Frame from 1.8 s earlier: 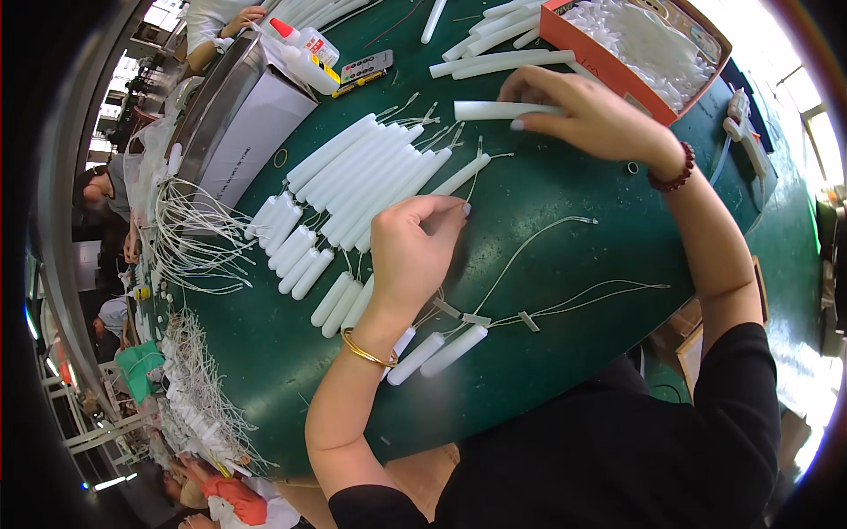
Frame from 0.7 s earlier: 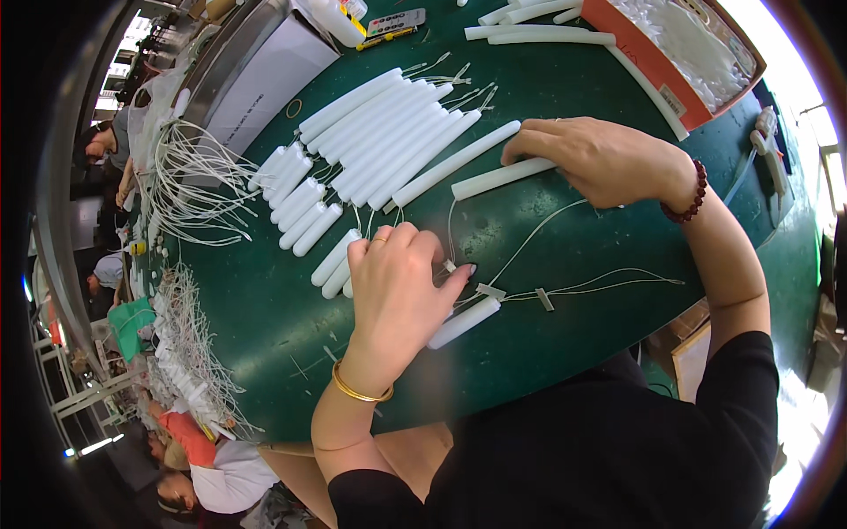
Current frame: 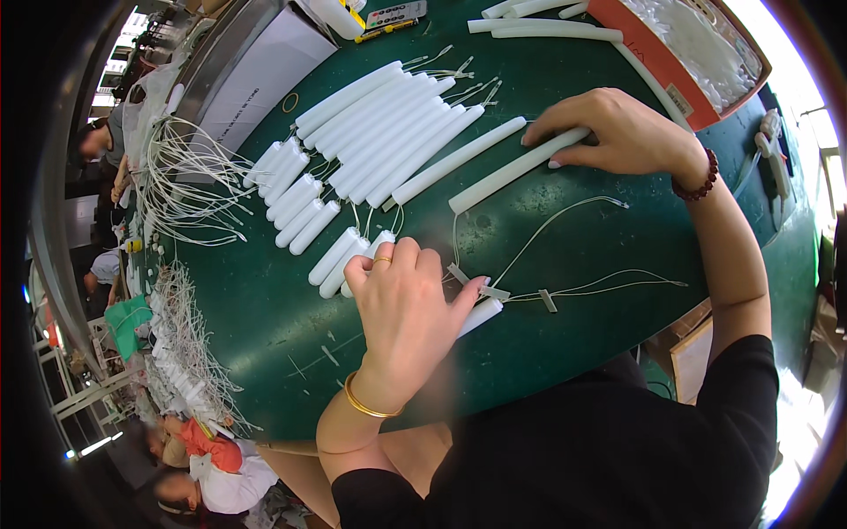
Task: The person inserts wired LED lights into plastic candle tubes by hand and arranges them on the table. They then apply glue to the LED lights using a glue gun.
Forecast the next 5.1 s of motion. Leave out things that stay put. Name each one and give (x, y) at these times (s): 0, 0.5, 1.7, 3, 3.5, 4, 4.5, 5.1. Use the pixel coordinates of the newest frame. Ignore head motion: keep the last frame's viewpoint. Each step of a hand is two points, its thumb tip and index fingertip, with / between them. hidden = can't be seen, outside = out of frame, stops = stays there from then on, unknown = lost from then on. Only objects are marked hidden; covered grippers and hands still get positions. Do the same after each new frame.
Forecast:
long white candle tube: (519, 169) (509, 173) (485, 167) (461, 173) stops
long white candle tube: (556, 30) (556, 30) (556, 30) (556, 30) (556, 30) (556, 30) (561, 29) (626, 80)
short white tube with wired LED: (455, 274) (435, 244) (420, 228) (365, 274) stops
short white tube with wired LED: (492, 294) (492, 294) (492, 294) (436, 316) (380, 284) (372, 288) (515, 159) (510, 149)
left hand: (473, 281)/(435, 279) (428, 246)/(428, 247) (414, 228)/(417, 223) (438, 317)/(433, 294) (394, 289)/(382, 267) (522, 181)/(509, 164) (513, 169)/(502, 178) (513, 163)/(501, 172)
right hand: (560, 152)/(536, 133) (562, 156)/(539, 136) (543, 119)/(529, 117) (615, 200)/(607, 186) (537, 144)/(535, 136) (553, 141)/(538, 134) (565, 49)/(552, 26) (615, 78)/(608, 60)

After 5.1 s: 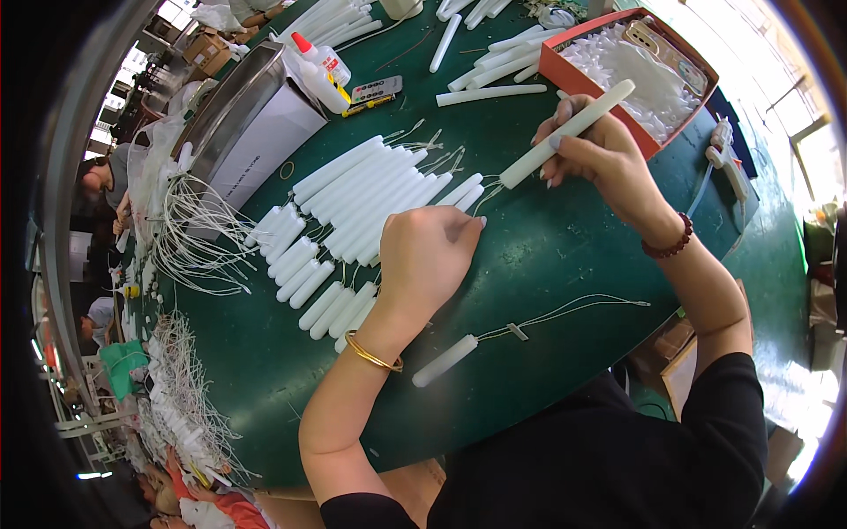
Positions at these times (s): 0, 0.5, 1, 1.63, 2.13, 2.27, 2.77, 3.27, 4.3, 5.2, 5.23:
long white candle tube: (566, 134) (492, 219) (481, 243) (474, 239) (473, 235) (473, 235) (473, 237) (470, 239) (470, 260) (451, 245) (451, 245)
long white candle tube: (491, 93) (491, 93) (491, 93) (491, 93) (491, 93) (491, 93) (491, 93) (491, 93) (491, 93) (524, 110) (536, 112)
short white tube with wired LED: (479, 208) (417, 312) (423, 302) (414, 289) (412, 289) (411, 289) (416, 293) (412, 292) hidden (372, 338) (372, 338)
short white tube with wired LED: (445, 361) (445, 361) (445, 361) (445, 361) (445, 361) (445, 361) (445, 361) (445, 361) (445, 361) (462, 322) (470, 323)
left hand: (480, 219)/(471, 228) (415, 326)/(415, 298) (416, 311)/(416, 311) (404, 299)/(404, 298) (403, 297)/(403, 295) (402, 296)/(402, 295) (408, 300)/(407, 298) (405, 297)/(404, 296) (409, 299)/(410, 295) (457, 342)/(456, 311) (468, 340)/(467, 307)
right hand: (559, 134)/(554, 118) (504, 178)/(489, 189) (518, 218)/(503, 208) (510, 214)/(504, 207) (508, 217)/(501, 208) (504, 209)/(494, 198) (511, 225)/(501, 209) (510, 224)/(498, 204) (508, 239)/(498, 226) (563, 105)/(545, 90) (580, 108)/(559, 94)

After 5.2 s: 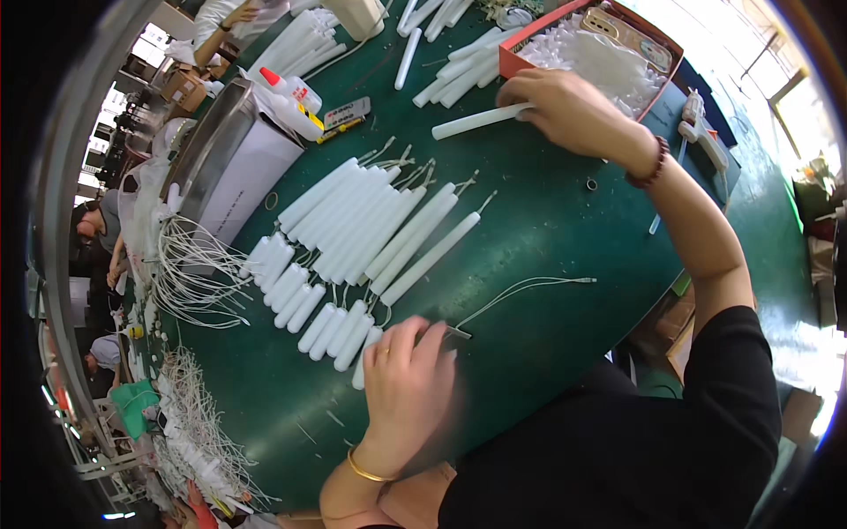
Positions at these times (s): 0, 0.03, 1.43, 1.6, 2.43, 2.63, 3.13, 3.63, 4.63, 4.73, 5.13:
long white candle tube: (484, 119) (496, 119) (494, 271) (507, 261) (505, 281) (506, 279) (497, 286) (437, 266) (447, 259) stops
short white tube with wired LED: (450, 332) (458, 333) (444, 355) (391, 392) (385, 399) (386, 397) (421, 361) (374, 335) (380, 358) stops
bunch of short tubes with wired LEDs: hidden hidden hidden hidden hidden hidden hidden hidden (220, 141) (247, 92) (299, 122)
left hand: (448, 352)/(443, 322) (459, 349)/(453, 318) (442, 361)/(432, 330) (459, 369)/(463, 347) (453, 339)/(452, 330) (450, 333)/(449, 326) (440, 364)/(430, 351) (408, 337)/(389, 314) (258, 300)/(246, 295) (248, 298)/(234, 293) (241, 161)/(220, 156)
right hand: (525, 106)/(505, 95) (541, 107)/(519, 97) (531, 244)/(505, 244) (545, 234)/(519, 233) (546, 259)/(528, 243) (547, 257)/(536, 245) (533, 261)/(522, 242) (458, 226)/(458, 209) (198, 74)/(204, 86) (218, 80)/(226, 88) (264, 96)/(281, 101)

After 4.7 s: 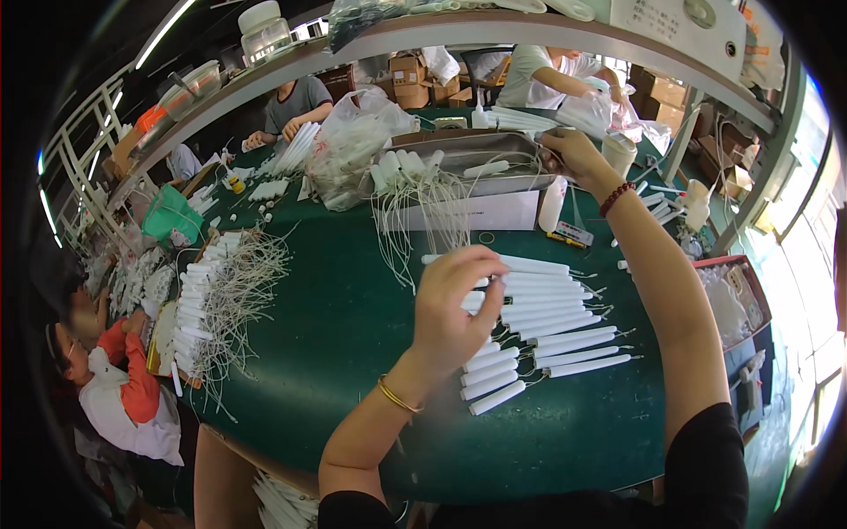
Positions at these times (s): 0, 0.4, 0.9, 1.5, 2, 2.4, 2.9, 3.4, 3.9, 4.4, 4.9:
long white candle tube: (577, 356) (577, 356) (577, 356) (577, 356) (577, 356) (577, 356) (561, 358) (555, 344) (569, 334) stops
long white candle tube: (589, 365) (589, 365) (589, 365) (589, 365) (589, 365) (589, 365) (571, 368) (562, 349) (574, 346) stops
short white tube with wired LED: (490, 372) (490, 372) (490, 372) (490, 372) (490, 372) (490, 372) (485, 366) (479, 345) (475, 343) (475, 343) hidden
short white tube with wired LED: (490, 385) (490, 385) (490, 385) (490, 385) (490, 385) (490, 385) (486, 377) (480, 354) stops
short white tube with wired LED: (498, 397) (498, 397) (498, 397) (498, 397) (498, 397) (498, 397) (491, 391) (482, 367) stops
short white tube with wired LED: hidden hidden hidden hidden hidden (492, 445) (477, 452) (477, 452) (490, 451) (477, 393) (581, 365)
bunch of short tubes with wired LEDs: (545, 159) (552, 208) (552, 214) (565, 226) (546, 437) stops
left hand: (498, 280)/(501, 269) (515, 196)/(501, 175) (550, 274)/(566, 258) (574, 297)/(520, 167) (512, 458)/(519, 440) (498, 451)/(503, 429) (473, 405)/(479, 390) (464, 377)/(475, 361) (491, 461)/(505, 432) (470, 407)/(480, 384) (574, 372)/(572, 367)
right hand: (538, 131)/(537, 142) (549, 172)/(553, 185) (538, 159)/(536, 176) (632, 116)/(631, 198) (642, 408)/(638, 431) (628, 388)/(623, 377) (576, 373)/(581, 361) (572, 353)/(578, 338) (571, 440)/(579, 418) (592, 379)/(586, 371) (607, 362)/(600, 354)

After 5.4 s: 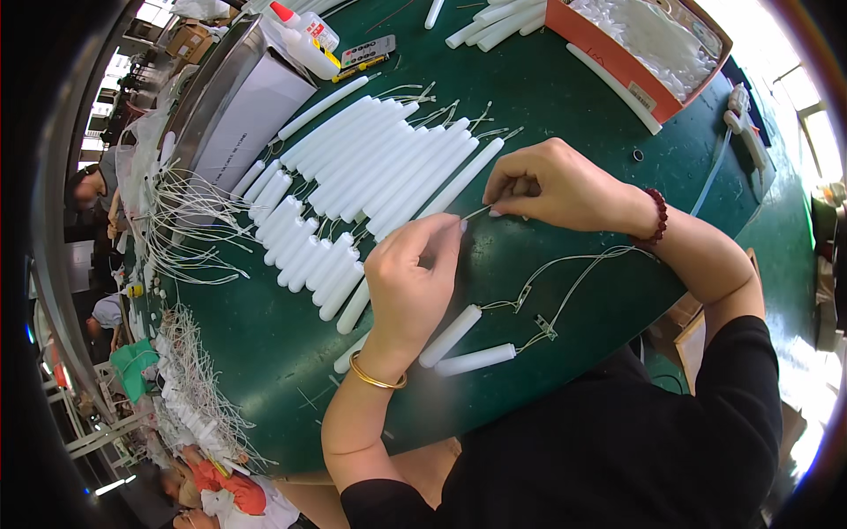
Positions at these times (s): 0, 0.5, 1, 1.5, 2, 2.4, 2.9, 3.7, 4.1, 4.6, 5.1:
long white candle tube: (617, 87) (617, 87) (580, 58) (577, 57) (586, 56) (586, 134) (503, 211) (475, 229) (466, 229) (468, 227) (453, 227)
short white tube with wired LED: (351, 354) (354, 354) (359, 353) (353, 353) (352, 350) (352, 350) (373, 331) (343, 366) (347, 360) (346, 358) (340, 322)
left hand: (456, 230)/(452, 223) (459, 231)/(459, 233) (469, 235)/(466, 239) (459, 229)/(453, 226) (453, 223)/(447, 223) (449, 217)/(444, 213) (397, 306)/(379, 291) (408, 285)/(402, 283) (411, 284)/(397, 286) (407, 286)/(397, 277) (402, 296)/(394, 264)
right hand: (499, 211)/(493, 200) (514, 192)/(505, 194) (580, 85)/(584, 62) (572, 90)/(582, 66) (587, 68)/(580, 37) (632, 108)/(616, 92) (538, 200)/(515, 189) (519, 210)/(503, 191) (518, 193)/(502, 186) (519, 190)/(499, 180) (517, 199)/(499, 183)

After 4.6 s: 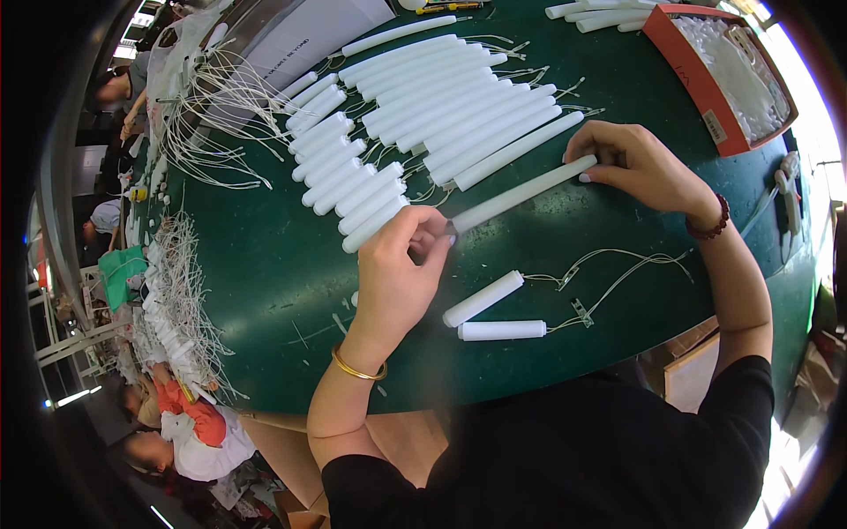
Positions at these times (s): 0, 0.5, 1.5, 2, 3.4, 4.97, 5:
long white candle tube: (524, 192) (508, 188) (509, 194) (505, 194) (528, 207) (556, 153) (561, 150)
short white tube with wired LED: (359, 298) (363, 257) (416, 216) (411, 214) (392, 232) (372, 299) (373, 299)
left hand: (444, 235)/(438, 223) (436, 244)/(439, 208) (433, 239)/(415, 231) (432, 235)/(424, 229) (449, 247)/(449, 217) (468, 254)/(465, 240) (470, 254)/(464, 240)
right hand: (584, 171)/(567, 156) (579, 179)/(565, 158) (573, 189)/(554, 153) (566, 187)/(554, 164) (578, 193)/(568, 169) (590, 150)/(579, 135) (593, 149)/(584, 135)

